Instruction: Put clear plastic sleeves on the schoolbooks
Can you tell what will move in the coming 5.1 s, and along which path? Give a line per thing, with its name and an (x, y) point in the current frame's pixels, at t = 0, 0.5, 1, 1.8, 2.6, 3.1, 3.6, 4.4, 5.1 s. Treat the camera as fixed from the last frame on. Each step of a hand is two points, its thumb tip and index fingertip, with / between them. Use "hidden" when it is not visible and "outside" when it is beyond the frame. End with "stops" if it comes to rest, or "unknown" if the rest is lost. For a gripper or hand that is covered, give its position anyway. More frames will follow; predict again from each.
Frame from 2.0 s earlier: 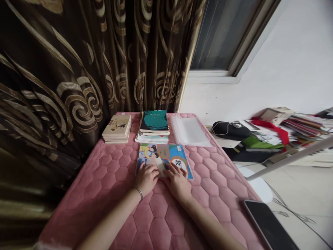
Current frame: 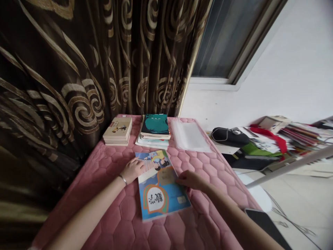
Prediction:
blue math textbook: (160, 182) (161, 177) (162, 167) stops
left hand: (144, 167)/(143, 169) (146, 160)/(148, 162) (148, 151)/(149, 154) (146, 151)/(148, 153) (157, 188)/(158, 184) (144, 186)/(146, 186) (145, 189)/(149, 187) (144, 187)/(147, 186) (151, 185)/(156, 185)
right hand: (176, 178)/(181, 184) (178, 184)/(184, 190) (177, 172)/(181, 177) (178, 170)/(180, 175) (162, 189)/(162, 186) (181, 192)/(179, 187) (178, 193)/(175, 187) (180, 191)/(176, 187) (178, 165)/(177, 165)

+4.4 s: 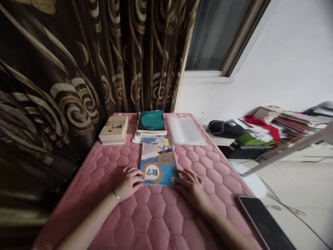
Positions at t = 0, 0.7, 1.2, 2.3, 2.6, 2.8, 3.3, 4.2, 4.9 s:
blue math textbook: (159, 160) (159, 160) (156, 172) (159, 161) stops
left hand: (142, 184)/(145, 183) (149, 181)/(154, 181) (135, 177)/(139, 178) (142, 164)/(145, 166) (154, 177)/(156, 178) (156, 176)/(158, 179) (140, 175)/(142, 176) (156, 176)/(158, 179) (133, 174)/(138, 176)
right hand: (177, 185)/(173, 181) (175, 160)/(174, 160) (170, 179)/(175, 170) (184, 168)/(179, 165) (178, 171)/(174, 170) (162, 176)/(158, 173) (184, 178)/(180, 177) (162, 177)/(158, 173) (186, 178)/(181, 177)

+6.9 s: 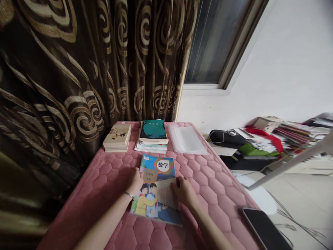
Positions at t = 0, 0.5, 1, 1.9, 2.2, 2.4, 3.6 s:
blue math textbook: (157, 186) (158, 186) (163, 172) (165, 160) (163, 174) stops
left hand: (141, 173)/(142, 173) (141, 170)/(142, 170) (149, 157)/(147, 160) (146, 154)/(147, 153) (147, 163)/(147, 160) (149, 171)/(152, 164) (148, 177)/(148, 178)
right hand: (174, 183)/(174, 184) (173, 176)/(176, 184) (177, 160)/(182, 170) (185, 160)/(183, 163) (179, 165)/(177, 171) unknown

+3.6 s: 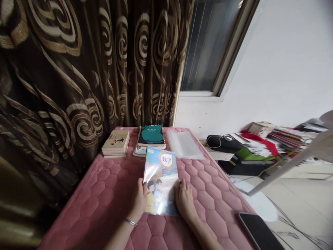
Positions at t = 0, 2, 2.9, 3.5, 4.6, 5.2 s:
blue math textbook: (161, 181) (102, 182) (103, 182) (100, 181) stops
clear plastic book sleeve: hidden hidden hidden hidden (188, 138) (173, 189)
left hand: (146, 182)/(146, 183) (86, 187)/(79, 184) (97, 186)/(96, 176) (138, 189)/(138, 180) (153, 181)/(156, 178) (154, 181)/(153, 172)

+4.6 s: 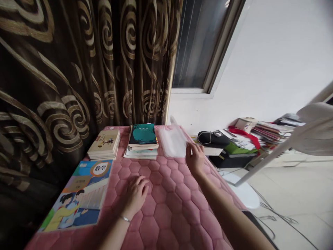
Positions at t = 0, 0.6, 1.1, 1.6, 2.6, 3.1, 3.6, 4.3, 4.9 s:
clear plastic book sleeve: (180, 138) (165, 194) (166, 192) (162, 193) (157, 204) (158, 203) (154, 201) (153, 197) (154, 198)
left hand: (145, 186)/(148, 182) (146, 185)/(144, 176) (146, 186)/(144, 176) (153, 188)/(154, 182) (112, 201)/(111, 189) (148, 207)/(152, 190) (145, 196)/(145, 185) (144, 196)/(143, 181) (144, 197)/(143, 180)
right hand: (188, 148)/(184, 145) (153, 239)/(152, 237) (184, 186)/(184, 184) (175, 195)/(160, 193) (191, 188)/(191, 191) (194, 189)/(188, 183) (183, 176)/(180, 174) (151, 140)/(152, 141) (147, 148)/(149, 146)

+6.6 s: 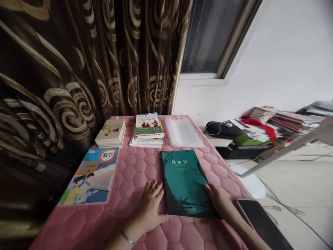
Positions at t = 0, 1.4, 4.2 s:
left hand: (170, 219)/(166, 189) (173, 222)/(166, 195) (125, 179)/(121, 175)
right hand: (205, 185)/(204, 189) (203, 184)/(203, 192) (193, 177)/(203, 184)

